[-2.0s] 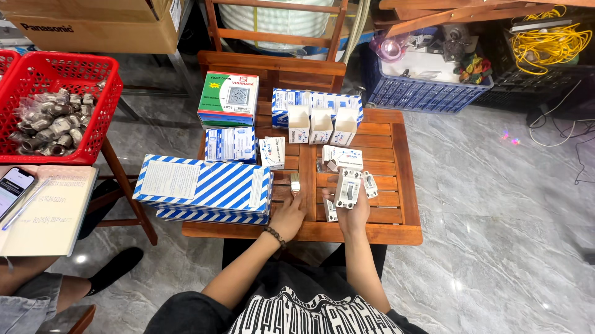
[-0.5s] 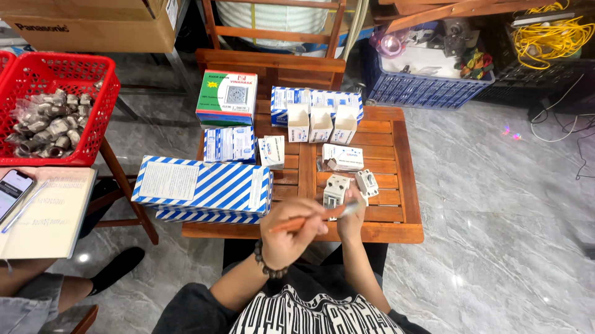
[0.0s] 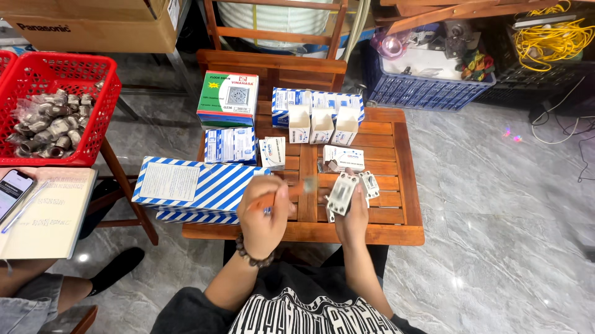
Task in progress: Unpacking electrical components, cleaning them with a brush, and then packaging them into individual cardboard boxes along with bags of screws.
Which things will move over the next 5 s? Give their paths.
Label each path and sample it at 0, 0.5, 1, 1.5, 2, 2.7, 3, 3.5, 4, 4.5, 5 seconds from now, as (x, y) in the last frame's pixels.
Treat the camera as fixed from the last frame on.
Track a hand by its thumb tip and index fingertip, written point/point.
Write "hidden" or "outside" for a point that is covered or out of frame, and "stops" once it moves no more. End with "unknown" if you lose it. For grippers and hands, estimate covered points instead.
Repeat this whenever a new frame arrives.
orange-handled brush: (284, 194) (301, 208) (308, 201) (311, 211) (288, 170) (287, 199) (296, 225) (293, 229) (307, 183) (301, 181) (301, 181)
white circuit breaker: (342, 193) (342, 191) (341, 200) (342, 199) (340, 204) (340, 200) (343, 196) (343, 193) (358, 191) (347, 191) (330, 195)
left hand: (282, 185)/(289, 203) (305, 199)/(307, 204) (312, 195)/(309, 201) (325, 220)/(319, 217) (276, 180)/(283, 180) (280, 196)/(286, 203) (311, 231)/(316, 234) (307, 236)/(315, 239) (316, 206)/(319, 206) (313, 227)/(315, 210) (323, 208)/(316, 177)
right hand: (360, 186)/(344, 173) (367, 182)/(343, 175) (356, 186)/(337, 186) (356, 184)/(330, 177) (363, 187)/(330, 181) (352, 190)/(335, 186) (358, 186)/(337, 186) (351, 184)/(333, 186) (370, 184)/(354, 177) (347, 198)/(361, 175) (325, 209)/(350, 175)

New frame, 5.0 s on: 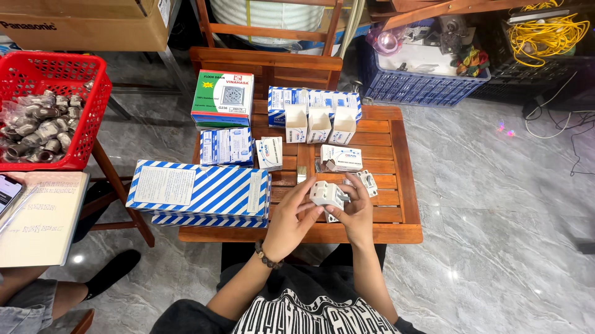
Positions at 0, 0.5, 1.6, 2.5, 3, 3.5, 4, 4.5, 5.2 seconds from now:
white circuit breaker: (328, 195) (326, 196) (324, 202) (294, 206) (294, 217) (294, 222) (296, 197) (305, 188) (314, 199)
small white cardboard box: (343, 128) (343, 128) (343, 128) (343, 128) (337, 126) (340, 126) (345, 151) (325, 195) (327, 205)
left hand: (321, 208)/(314, 177) (310, 200)/(311, 174) (319, 190)/(328, 183) (284, 216)/(280, 184) (283, 225)/(282, 195) (285, 228)/(285, 200) (286, 205)/(285, 168) (306, 199)/(301, 171) (310, 210)/(316, 195)
right hand: (324, 209)/(348, 174) (318, 210)/(333, 187) (316, 208)/(340, 198) (342, 138)/(366, 115) (335, 139)/(349, 117) (338, 139)/(345, 129) (347, 164)/(358, 141) (322, 209)/(335, 194) (326, 218)/(340, 203)

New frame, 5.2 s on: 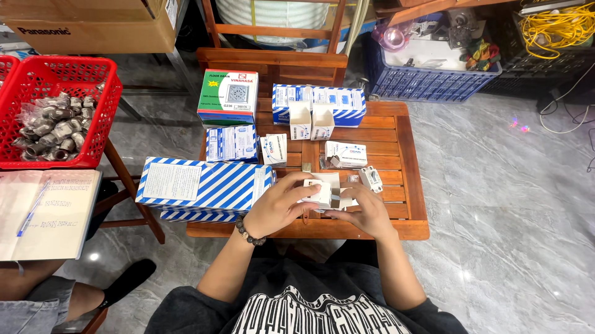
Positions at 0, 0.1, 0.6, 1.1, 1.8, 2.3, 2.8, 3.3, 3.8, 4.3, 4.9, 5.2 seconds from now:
white circuit breaker: (318, 193) (319, 194) (327, 199) (400, 157) (407, 166) (372, 165) (310, 178) (315, 184) hidden hidden (325, 185) hidden
small white cardboard box: (330, 198) (331, 199) (333, 196) (402, 158) (410, 168) (377, 165) (316, 181) (319, 184) (326, 182) (325, 184) (328, 186) (327, 189)
small clear bag of screws: hidden hidden hidden (353, 179) (348, 182) (341, 174) (278, 177) (309, 183) hidden hidden hidden hidden
left hand: (314, 204)/(320, 189) (316, 205)/(322, 189) (323, 208)/(327, 197) (335, 200)/(331, 163) (343, 182)/(342, 183) (332, 172)/(330, 170) (267, 161)/(271, 163) (305, 178)/(304, 176) (323, 190)/(322, 186) (337, 197)/(329, 185) (296, 174)/(306, 162) (320, 182)/(316, 161)
right hand: (330, 212)/(344, 198) (329, 214)/(343, 199) (330, 212)/(350, 199) (392, 166)/(417, 169) (398, 174)/(419, 172) (367, 177)/(391, 171) (315, 194)/(329, 179) (319, 200)/(331, 184) (324, 199)/(339, 179) (326, 199)/(343, 175) (331, 202)/(353, 187) (329, 204)/(341, 187)

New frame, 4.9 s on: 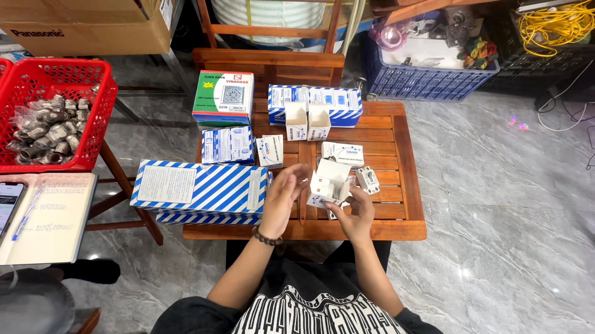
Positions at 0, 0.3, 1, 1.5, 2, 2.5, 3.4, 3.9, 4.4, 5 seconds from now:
orange-handled brush: (303, 204) (303, 204) (303, 204) (303, 204) (303, 204) (303, 204) (303, 204) (304, 182) (292, 193) (294, 200)
white circuit breaker: (333, 213) (333, 213) (333, 213) (333, 213) (333, 213) (333, 213) (333, 213) (333, 201) (351, 192) (347, 195)
small white cardboard box: (326, 187) (325, 191) (334, 206) (333, 209) (334, 210) (283, 134) (269, 130) (268, 139) stops
left hand: (293, 176)/(304, 164) (317, 184)/(314, 163) (329, 199)/(335, 188) (328, 202)/(336, 191) (334, 211)/(341, 199) (282, 127)/(290, 113) (300, 132)/(299, 135) (303, 197)/(310, 181) (320, 216)/(320, 185) (313, 199)/(316, 193)
right hand: (329, 204)/(351, 189) (327, 206)/(339, 189) (352, 201)/(356, 184) (349, 205)/(348, 184) (354, 204)/(342, 196) (353, 200)/(372, 170) (368, 192)/(370, 182) (329, 209)/(343, 196) (354, 200)/(369, 175) (363, 183)/(350, 167)

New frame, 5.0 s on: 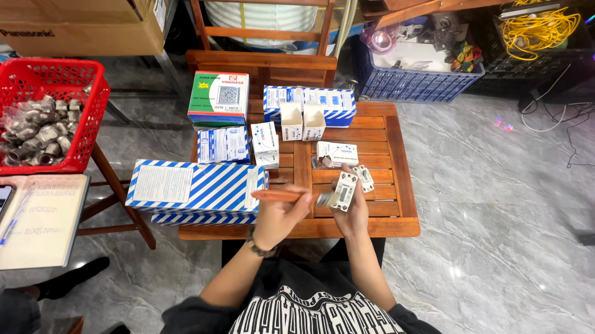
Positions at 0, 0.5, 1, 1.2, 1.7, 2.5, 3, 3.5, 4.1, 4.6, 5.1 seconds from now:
orange-handled brush: (293, 197) (310, 211) (314, 195) (308, 186) (321, 218) (324, 244) (307, 178) (310, 194) (321, 202) (325, 217) (306, 200)
white circuit breaker: (344, 191) (340, 195) (343, 200) (344, 201) (349, 198) (349, 201) (349, 207) (349, 204) (348, 194) (351, 193) (355, 199)
left hand: (310, 197)/(313, 191) (335, 205)/(322, 227) (323, 194)/(329, 193) (313, 181)/(319, 186) (339, 222)/(343, 224) (335, 255)/(333, 264) (316, 182)/(323, 184) (321, 200)/(325, 206) (333, 210)/(333, 213) (337, 224)/(333, 227) (334, 204)/(328, 210)
right hand: (358, 182)/(344, 166) (355, 188)/(344, 170) (359, 201)/(348, 172) (358, 197)/(347, 174) (366, 185)/(341, 181) (365, 189)/(334, 181) (361, 194)/(335, 190) (365, 189)/(343, 182) (365, 185)/(342, 187) (373, 184)/(342, 184) (374, 193)/(344, 181)

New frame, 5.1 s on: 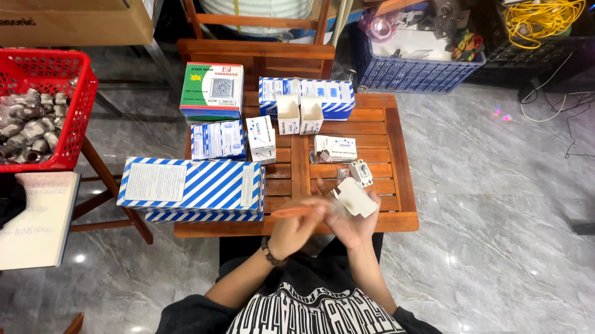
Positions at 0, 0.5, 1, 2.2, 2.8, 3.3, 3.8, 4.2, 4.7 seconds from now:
orange-handled brush: (305, 211) (302, 185) (296, 213) stops
white circuit breaker: (355, 198) (343, 200) (326, 196) (271, 204) (345, 215) (316, 197) (317, 197) (320, 197) (322, 195)
small white cardboard box: (288, 116) (288, 116) (288, 116) (291, 114) (321, 185) (333, 203) (329, 202) (329, 202) (333, 197)
left hand: (333, 204)/(327, 209) (305, 201)/(310, 188) (303, 192)/(309, 170) (269, 217)/(260, 193) (339, 228)/(339, 194) (309, 211)/(311, 180) (311, 206)/(317, 190) (317, 208)/(320, 190) (319, 205)/(323, 190)
right hand: (374, 189)/(343, 178) (355, 193)/(344, 175) (318, 212)/(351, 162) (296, 123)/(298, 117) (322, 215)/(331, 177) (325, 213)/(335, 189) (327, 215)/(339, 190) (329, 215)/(342, 190) (328, 207)/(335, 197)

